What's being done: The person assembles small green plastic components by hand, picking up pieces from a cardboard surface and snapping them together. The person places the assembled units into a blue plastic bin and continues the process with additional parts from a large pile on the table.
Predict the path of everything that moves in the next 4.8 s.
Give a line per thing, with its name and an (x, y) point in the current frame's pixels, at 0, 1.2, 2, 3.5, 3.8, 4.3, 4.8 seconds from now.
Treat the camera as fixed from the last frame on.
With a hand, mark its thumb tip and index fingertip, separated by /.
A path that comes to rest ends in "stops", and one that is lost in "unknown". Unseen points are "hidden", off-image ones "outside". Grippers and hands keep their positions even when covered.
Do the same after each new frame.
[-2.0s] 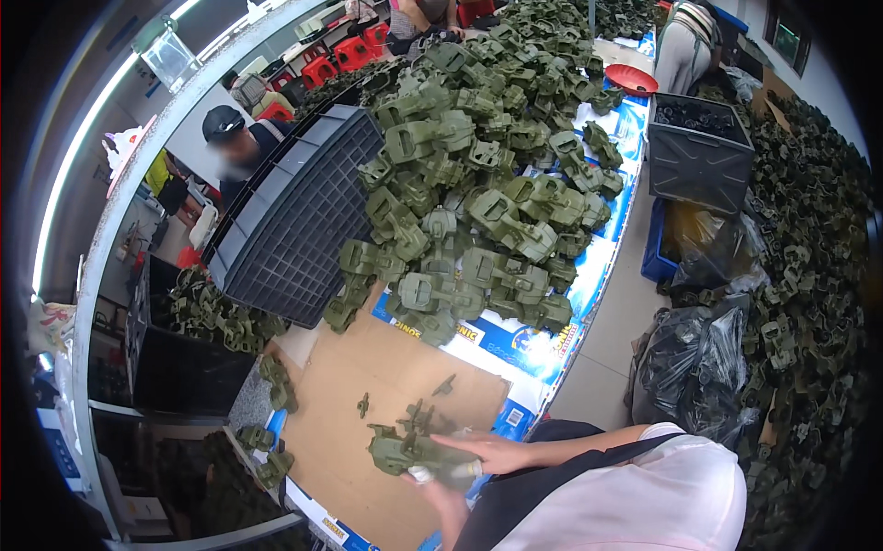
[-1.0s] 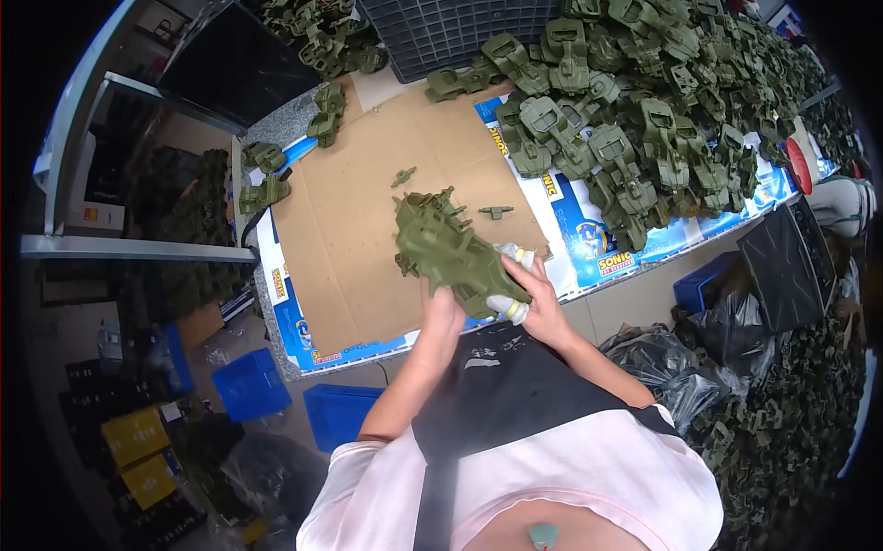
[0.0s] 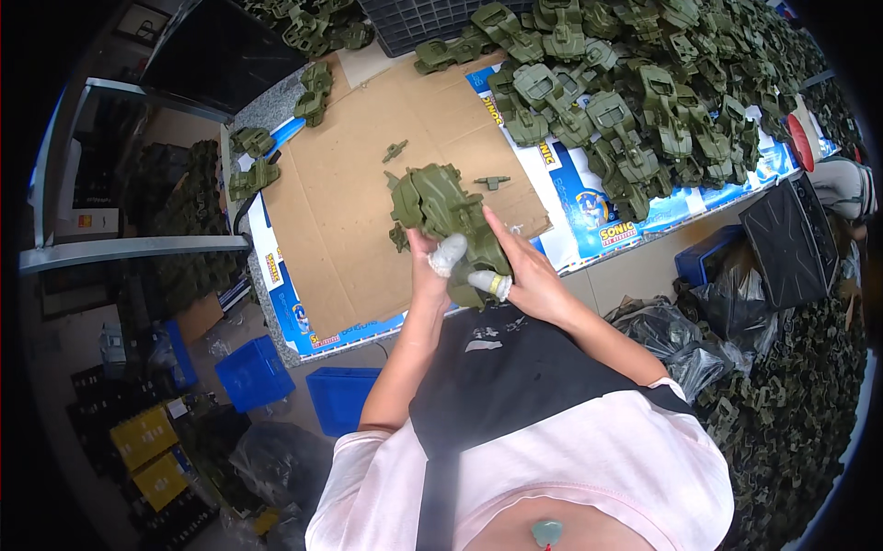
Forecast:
green toy vehicle half shell: (430, 227) (418, 238) (489, 301) (452, 235) (466, 264) (497, 280) (632, 135)
green toy vehicle half shell: (464, 223) (435, 225) (510, 298) (477, 225) (489, 257) (515, 270) (647, 130)
left hand: (464, 240)/(423, 202) (423, 241)/(380, 218) (485, 297)/(493, 255) (448, 275)/(376, 211) (471, 283)/(442, 226) (482, 315)/(472, 233) (530, 240)/(465, 160)
right hand: (478, 281)/(490, 209) (492, 258)/(469, 251) (515, 290)/(503, 265) (478, 243)/(478, 168) (495, 266)/(507, 200) (550, 299)/(550, 251) (693, 208)/(703, 180)

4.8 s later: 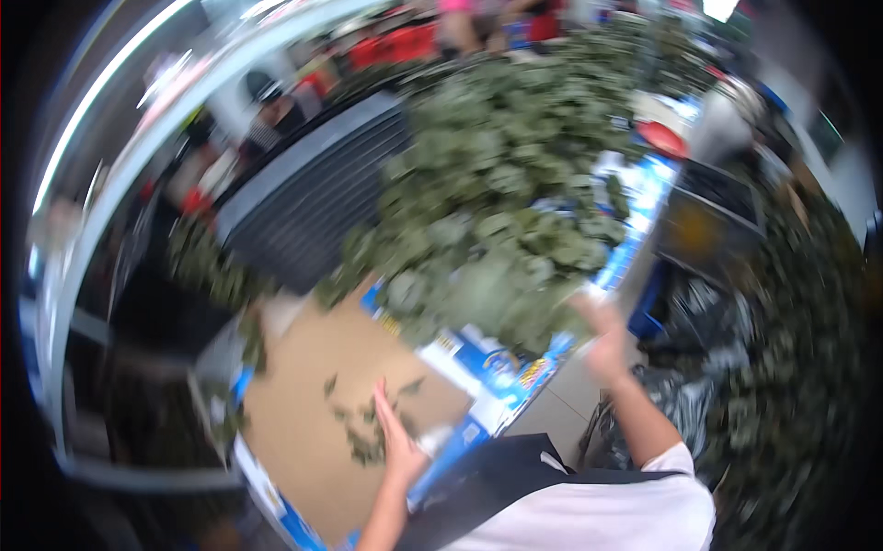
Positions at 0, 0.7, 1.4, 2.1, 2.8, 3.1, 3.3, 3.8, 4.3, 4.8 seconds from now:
bunch of green toy vehicle bodies: hidden hidden (235, 527) (264, 488) (258, 493) (243, 503) (223, 527) (283, 492) (278, 469) (278, 469)
left hand: (448, 427)/(376, 387) (352, 501)/(335, 494) outside (265, 490)/(266, 489) (263, 500)/(264, 495) (254, 513)/(256, 507) (243, 547)/(247, 538) (284, 501)/(265, 480) (302, 489)/(263, 489) (377, 513)/(360, 484)
right hand: (578, 329)/(575, 301) (570, 264)/(553, 239) (278, 541)/(264, 536) (284, 489)/(293, 479) (268, 487)/(280, 484) (253, 503)/(257, 495) (237, 539)/(232, 518) (317, 503)/(320, 485) (375, 466)/(379, 449) (384, 468)/(370, 460)

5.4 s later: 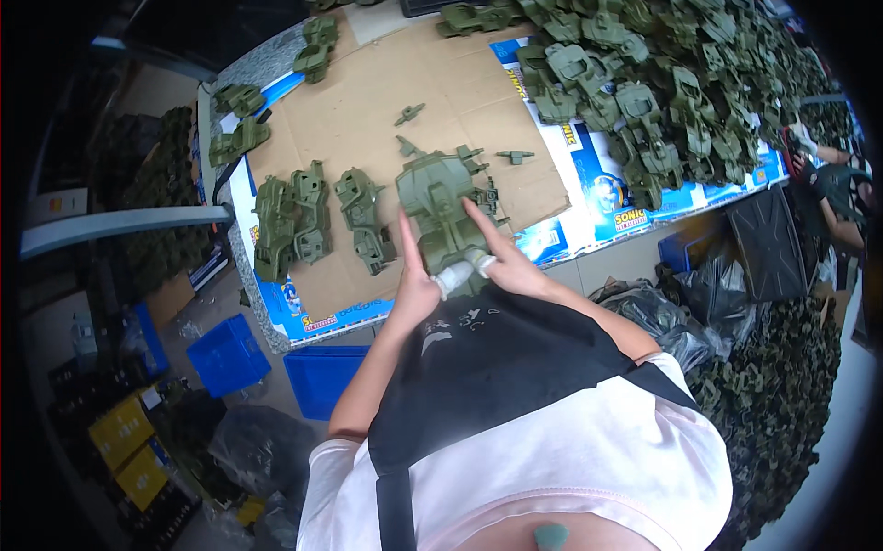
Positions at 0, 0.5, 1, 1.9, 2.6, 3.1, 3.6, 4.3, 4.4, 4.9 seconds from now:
green toy vehicle half shell: (429, 220) (359, 228) (408, 247) (436, 279) (424, 248) (460, 262) (456, 250) (433, 207) stops
green toy vehicle half shell: (455, 214) (569, 192) (568, 191) (568, 191) (568, 191) (568, 191) (568, 191) (469, 202) (461, 208) (444, 195)
small green plastic gun piece: (516, 156) (516, 156) (498, 184) hidden hidden hidden hidden hidden hidden hidden
left hand: (469, 270)/(398, 211) (351, 239)/(360, 210) (406, 225)/(403, 201) (462, 280)/(461, 252) (400, 221)/(429, 218) (462, 228)/(478, 240) (450, 238)/(458, 241) (447, 206)/(427, 179) (450, 213)/(424, 183) (407, 206)/(374, 177)
right hand: (472, 258)/(465, 201) (573, 222)/(590, 193) (503, 195)/(494, 178) (500, 259)/(475, 250) (505, 193)/(489, 180) (509, 299)/(484, 295) (485, 306)/(471, 300) (480, 261)/(494, 201) (472, 268)/(484, 203) (481, 245)/(477, 206)

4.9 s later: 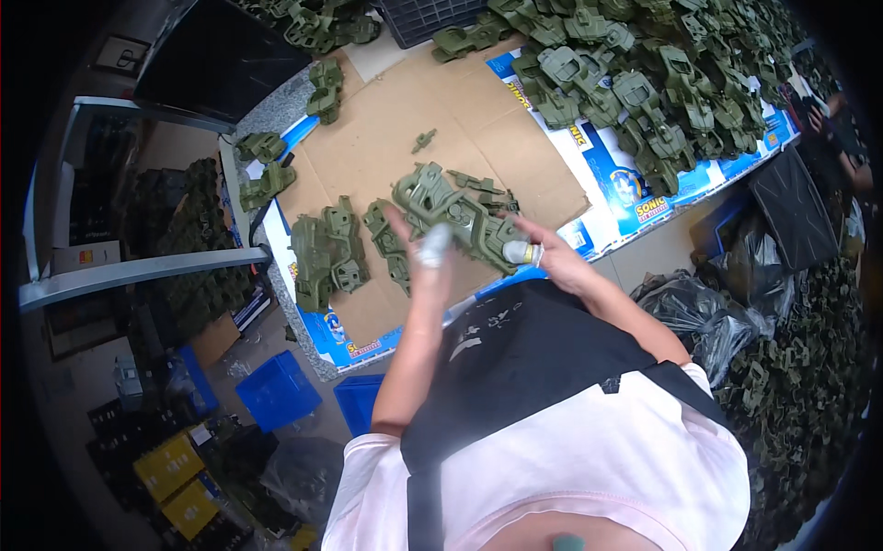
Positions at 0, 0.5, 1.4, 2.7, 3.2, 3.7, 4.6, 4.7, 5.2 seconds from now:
green toy vehicle half shell: (453, 223) (517, 289) (487, 285) (556, 253) hidden hidden hidden hidden hidden
green toy vehicle half shell: (466, 211) (539, 287) (507, 284) (564, 235) hidden hidden hidden hidden hidden
green toy vehicle half shell: (386, 242) (386, 242) (386, 242) (386, 242) (389, 234) (446, 233) (412, 266) (417, 264) (456, 285)
green toy vehicle half shell: (393, 237) (393, 237) (393, 237) (393, 237) (397, 227) (470, 222) (580, 169) stops
left hand: (433, 225)/(400, 202) (513, 289)/(539, 243) (501, 296)/(485, 243) (528, 273)/(495, 193) (430, 252)/(362, 240) (479, 273)/(423, 233) (394, 258)/(421, 245) (399, 251)/(419, 239) (479, 290)/(469, 244)
right hand: (508, 253)/(499, 217) (549, 291)/(528, 255) (509, 289)/(475, 246) (607, 268)/(607, 212) (764, 129)/(778, 117) (488, 280)/(478, 215) (521, 212)/(520, 200) (525, 209)/(522, 195) (522, 254)/(492, 243)

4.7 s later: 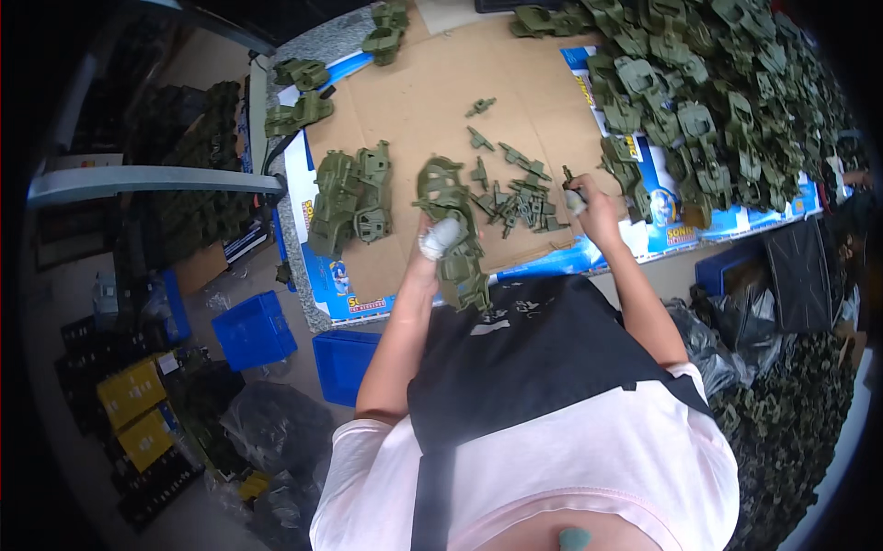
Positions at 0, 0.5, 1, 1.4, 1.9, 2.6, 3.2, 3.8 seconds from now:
green toy vehicle half shell: (453, 231) (494, 262) (485, 277) (444, 234) (507, 249) (518, 259) (474, 217) (451, 227)
green toy vehicle half shell: (625, 176) (625, 176) (625, 176) (625, 176) (625, 176) (625, 176) (607, 169) (466, 215)
left hand: (438, 214)/(457, 206) (515, 271)/(512, 222) (502, 288)/(504, 246) (418, 213)/(448, 212) (500, 212)/(521, 221) (517, 230)/(521, 231) (450, 199)/(475, 192) (452, 219)/(427, 197)
right hand: (565, 201)/(566, 186) (566, 245)/(539, 227) (535, 255)/(523, 245) (555, 174)/(543, 159) (571, 281)/(547, 272) (561, 299)/(538, 294) (619, 218)/(629, 183) (526, 247)/(515, 220)

